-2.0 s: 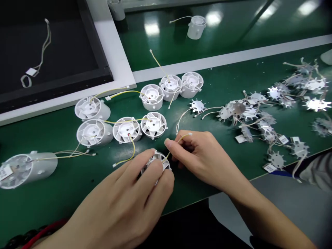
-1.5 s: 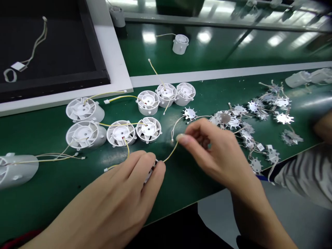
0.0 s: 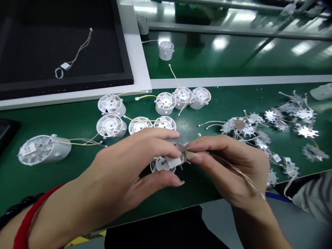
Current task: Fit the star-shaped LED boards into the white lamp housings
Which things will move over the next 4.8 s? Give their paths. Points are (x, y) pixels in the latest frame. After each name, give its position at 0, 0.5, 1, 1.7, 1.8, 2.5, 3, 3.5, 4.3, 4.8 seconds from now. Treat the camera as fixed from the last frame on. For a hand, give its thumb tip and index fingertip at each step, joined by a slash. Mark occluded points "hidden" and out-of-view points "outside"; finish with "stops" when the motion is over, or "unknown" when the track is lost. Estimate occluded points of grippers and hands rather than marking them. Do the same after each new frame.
star-shaped LED board with wire: (176, 154) (173, 151) (163, 158) (165, 156) (168, 158) (169, 153) (165, 149) (168, 153) (164, 154) (163, 152)
left hand: (180, 168)/(174, 157) (164, 143)/(161, 156) (158, 132)/(149, 160) (159, 126)/(153, 153) (163, 129)/(159, 152) (174, 145)/(165, 160) (169, 135)/(162, 148) (173, 140)/(169, 154) (174, 153)/(170, 128) (181, 149)/(172, 151)
right hand: (183, 153)/(183, 153) (185, 158)/(173, 161) (177, 159)/(168, 159) (174, 168)/(169, 177) (173, 166)/(172, 175) (179, 155)/(181, 163) (180, 157)/(178, 162) (180, 146)/(175, 155) (166, 163)/(163, 155) (159, 166)/(161, 152)

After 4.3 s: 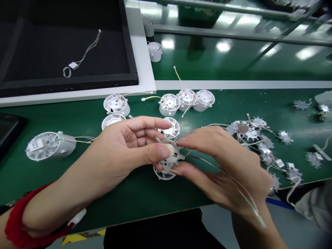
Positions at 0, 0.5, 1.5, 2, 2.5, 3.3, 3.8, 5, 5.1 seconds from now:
white round lamp housing: (165, 172) (165, 172) (165, 172) (165, 172) (169, 169) (169, 171) (169, 170) (177, 159) (177, 159)
star-shaped LED board with wire: (169, 155) (168, 153) (169, 154) (186, 145) (171, 169) (170, 171) (169, 171) (176, 168) (177, 168)
left hand: (180, 154)/(175, 130) (188, 150)/(177, 152) (177, 157)/(178, 153) (171, 150)/(170, 143) (162, 182)/(177, 153) (162, 183)/(172, 168) (156, 177)/(173, 164) (153, 179)/(176, 180) (152, 178)/(176, 179)
right hand: (171, 164)/(169, 156) (164, 166)/(167, 152) (177, 163)/(177, 161) (187, 153)/(198, 167) (174, 173)/(189, 185) (171, 172)/(194, 184) (186, 166)/(192, 179) unknown

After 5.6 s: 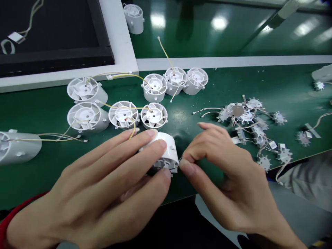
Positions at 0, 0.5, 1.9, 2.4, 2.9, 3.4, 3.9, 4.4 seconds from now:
white round lamp housing: (164, 153) hidden hidden (149, 159) (126, 161) (101, 164) stops
white round lamp housing: (154, 116) (154, 116) (154, 116) (155, 115) (169, 138) (170, 162) (160, 149) (159, 146)
star-shaped LED board with wire: (165, 164) (158, 162) hidden (150, 159) (127, 161) (101, 163) stops
star-shaped LED board with wire: (225, 114) (225, 114) (225, 114) (225, 114) (225, 114) (225, 114) (225, 114) (218, 112)
right hand: (184, 158)/(187, 171) (182, 160)/(181, 163) (173, 157)/(168, 146) (156, 114)/(152, 109) (163, 119)/(170, 128) (161, 140)/(162, 136) (174, 136)/(180, 145) (195, 125)/(194, 117)

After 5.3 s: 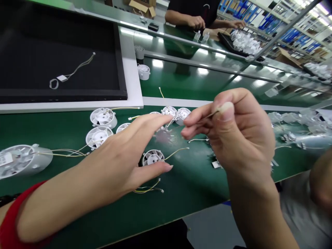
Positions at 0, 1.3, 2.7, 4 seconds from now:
star-shaped LED board with wire: (165, 135) (166, 146) (160, 152) (156, 161)
left hand: (169, 160)/(174, 122) (163, 149)/(177, 143) (162, 155)/(164, 141) (160, 165)/(155, 157)
right hand: (220, 100)/(215, 113) (172, 149)/(165, 141) (165, 151)/(173, 164) (161, 158)/(174, 171)

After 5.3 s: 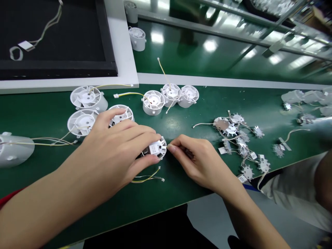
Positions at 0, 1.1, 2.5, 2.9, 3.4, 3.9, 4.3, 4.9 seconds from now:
white round lamp housing: (156, 148) (146, 162) stops
white round lamp housing: (154, 102) (152, 125) (158, 121) (157, 117) stops
star-shaped LED board with wire: (156, 147) (146, 162) stops
star-shaped LED board with wire: hidden hidden (218, 101) (190, 83) (180, 99) (175, 98) (177, 105) (180, 101)
left hand: (160, 152)/(158, 144) (137, 134)/(138, 127) (165, 134)/(166, 119) (195, 131)/(210, 68) (177, 106)/(193, 85) (181, 104)/(189, 93) (175, 101)/(184, 72) (187, 90)/(191, 87)
right hand: (169, 147)/(171, 156) (166, 134)/(161, 137) (233, 97)/(231, 102) (239, 23)/(234, 51) (215, 58)/(219, 58) (176, 99)/(174, 97) (180, 91)/(174, 101) (182, 82)/(189, 78)

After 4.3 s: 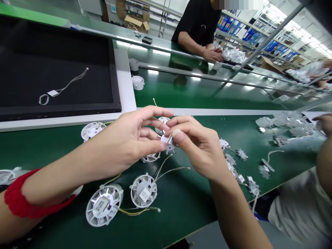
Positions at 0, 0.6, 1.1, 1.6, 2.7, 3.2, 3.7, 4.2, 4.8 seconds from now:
white round lamp housing: (150, 156) (150, 156) (150, 156) (150, 156) (152, 152) (150, 149) stops
star-shaped LED board with wire: (168, 142) (170, 140) (170, 131) (168, 133) (152, 151) (150, 148) stops
left hand: (167, 140)/(173, 116) (174, 134)/(178, 126) (173, 130)/(173, 134) (176, 139)/(169, 130) (147, 162)/(150, 147) (146, 158)/(149, 143) (155, 161)/(153, 143) (158, 152)/(155, 143) (154, 159)/(154, 142)
right hand: (169, 133)/(166, 140) (170, 131)/(175, 126) (176, 132)/(171, 137) (171, 133)/(171, 145) (150, 149)/(168, 155) (165, 142)/(162, 148) (165, 145)/(162, 148) (167, 150)/(163, 154) (164, 147)/(163, 149)

